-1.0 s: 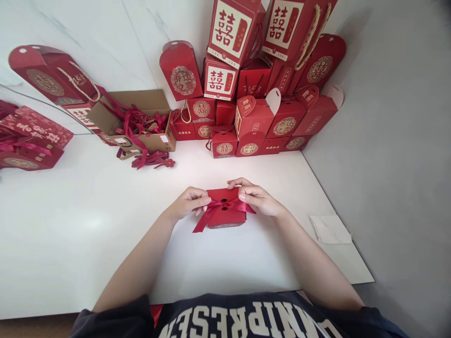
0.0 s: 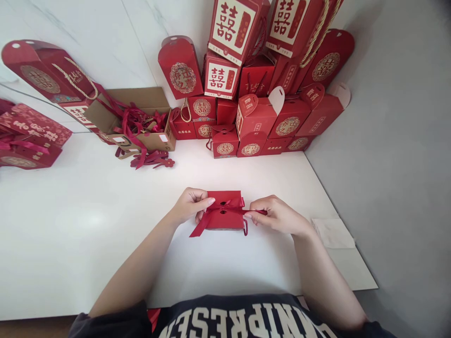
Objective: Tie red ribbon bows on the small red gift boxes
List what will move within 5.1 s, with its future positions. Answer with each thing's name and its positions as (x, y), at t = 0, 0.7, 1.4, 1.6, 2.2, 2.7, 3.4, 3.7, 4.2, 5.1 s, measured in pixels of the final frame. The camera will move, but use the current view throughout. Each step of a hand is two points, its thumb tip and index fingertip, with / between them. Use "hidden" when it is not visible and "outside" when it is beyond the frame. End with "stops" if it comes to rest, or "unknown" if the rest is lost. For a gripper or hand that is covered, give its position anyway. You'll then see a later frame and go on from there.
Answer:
small red gift box with ribbon bow: (225, 209) (225, 213) (220, 214) (222, 208) (217, 207) (220, 217) stops
left hand: (215, 199)/(201, 210) (217, 202)/(208, 212) (211, 207)/(203, 213) (214, 200)/(202, 207) (215, 208)/(202, 203) (222, 217)/(205, 204) (221, 224)/(210, 205) (220, 225)/(207, 208) (219, 224)/(207, 212) (211, 241)/(217, 190)
right hand: (247, 215)/(259, 226) (253, 238)/(250, 242) (226, 225)/(224, 219) (206, 246)/(198, 238) (216, 245)/(203, 234) (233, 202)/(234, 207) (231, 210)/(242, 214) (232, 205)/(243, 213) (235, 207)/(244, 216) (250, 184)/(242, 189)

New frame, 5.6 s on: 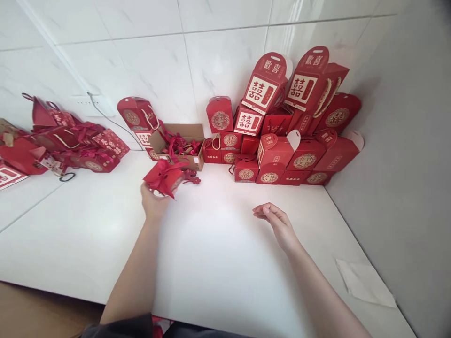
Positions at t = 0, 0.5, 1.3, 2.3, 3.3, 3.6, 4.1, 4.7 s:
small red gift box with ribbon bow: (178, 202) (138, 184) (92, 186) stops
small bright red wrapped candy: hidden hidden hidden (89, 221) (123, 242) (208, 223) (246, 209) (224, 206)
right hand: (265, 208)/(258, 214) (262, 209)/(256, 217) (247, 217)/(247, 224) (245, 219)/(247, 226) (247, 222)/(249, 228) (241, 224)/(239, 228) (248, 216)/(245, 225) (226, 215)/(226, 224)

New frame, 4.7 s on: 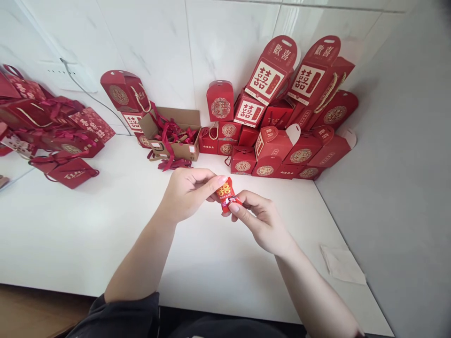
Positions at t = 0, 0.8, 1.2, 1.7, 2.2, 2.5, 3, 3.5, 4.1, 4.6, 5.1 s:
small bright red wrapped candy: (228, 196) (233, 192) (235, 193) (234, 192) (229, 182) (220, 182) (169, 205) (99, 223) hidden hidden hidden
small red double-happiness gift box: (275, 145) (275, 145) (275, 145) (275, 145) (275, 145) (275, 145) (272, 146) (273, 148) (273, 147) (265, 143) (231, 208)
left hand: (227, 180)/(227, 192) (236, 195)/(236, 194) (238, 195)/(231, 199) (228, 175)/(230, 195) (229, 185)/(229, 181) (213, 190)/(215, 183) (175, 211)/(174, 207) (132, 226)/(120, 215) unknown
right hand: (231, 205)/(228, 215) (232, 207)/(234, 214) (232, 205)/(233, 214) (232, 205)/(233, 213) (246, 198)/(242, 189) (281, 143)/(278, 144) (256, 152)/(255, 152) (257, 157)/(257, 156) (258, 155)/(258, 154) (268, 154)/(260, 150) (244, 220)/(241, 214)

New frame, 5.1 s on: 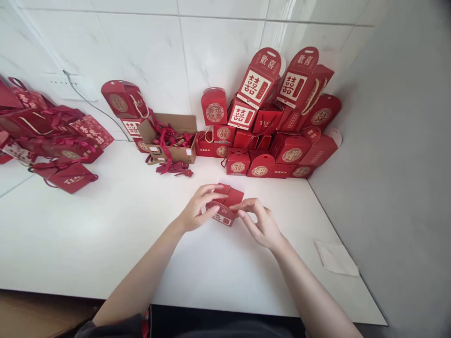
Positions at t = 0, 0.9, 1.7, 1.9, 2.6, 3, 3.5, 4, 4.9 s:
small red double-happiness gift box: (226, 205) (237, 186) (230, 207) (233, 202) (235, 202) (234, 201) (234, 201) (234, 203) (231, 200)
red candy packet with gold ends: hidden hidden hidden (233, 197) (231, 197) (231, 195) (231, 195) (230, 196) (222, 194)
left hand: (216, 206)/(224, 199) (217, 215)/(221, 212) (222, 217)/(217, 188) (216, 212)/(223, 197) (216, 215)/(224, 202) (213, 210)/(218, 203) (212, 210)/(217, 203) (220, 216)/(221, 193) (215, 212)/(218, 189)
right hand: (238, 216)/(235, 210) (241, 209)/(240, 208) (240, 210)/(238, 197) (234, 211)/(245, 192) (247, 212)/(249, 193) (246, 214)/(246, 193) (246, 214)/(246, 193) (245, 214)/(244, 193) (250, 207)/(247, 191)

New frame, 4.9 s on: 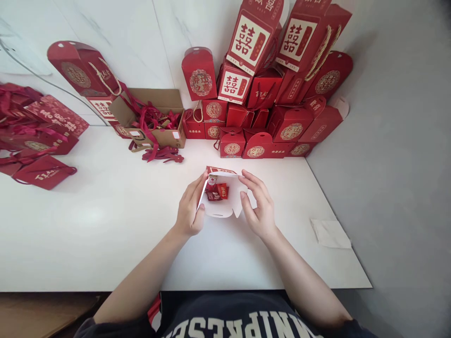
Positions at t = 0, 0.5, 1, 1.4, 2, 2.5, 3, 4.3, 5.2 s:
small red double-happiness gift box: (221, 192) (231, 199) (222, 196) (202, 185) (204, 185) stops
red candy packet with gold ends: (212, 182) (223, 188) (236, 195) (249, 202) (250, 192) (246, 196) (236, 212) (243, 198) (241, 199)
dark red candy packet: (213, 194) (225, 212) (237, 231) stops
left hand: (206, 203)/(208, 177) (228, 229)/(246, 209) (224, 224)/(240, 205) (192, 199)/(197, 176) (195, 198)/(197, 174) (199, 198)/(203, 175) (200, 199)/(205, 177) stops

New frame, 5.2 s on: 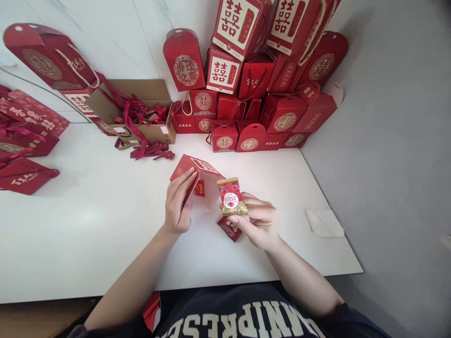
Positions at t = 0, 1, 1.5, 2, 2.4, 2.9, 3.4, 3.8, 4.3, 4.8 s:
small red double-happiness gift box: (196, 181) (201, 188) (201, 188) (205, 188) (206, 188) (206, 188) (208, 190) (215, 190) stops
red candy packet with gold ends: (232, 197) (201, 183) (202, 183) (202, 185) (203, 185) (205, 184) hidden hidden hidden hidden
dark red candy packet: (230, 228) (230, 228) (227, 232) (214, 210) (216, 207) (222, 205) (207, 190) hidden hidden hidden
left hand: (193, 199)/(196, 176) (188, 201)/(188, 173) (188, 198)/(188, 171) (192, 201)/(193, 175) (193, 202)/(194, 176) (193, 201)/(194, 174) (193, 199)/(191, 175) (212, 216)/(216, 190) (206, 201)/(201, 177) (167, 163)/(167, 159)
right hand: (230, 218)/(224, 220) (231, 201)/(231, 206) (232, 236)/(232, 239) (224, 214)/(219, 213) (227, 208)/(221, 209) (232, 203)/(227, 202) (229, 202)/(219, 195) (221, 209)/(216, 194) (225, 192)/(221, 176) (222, 196)/(213, 186)

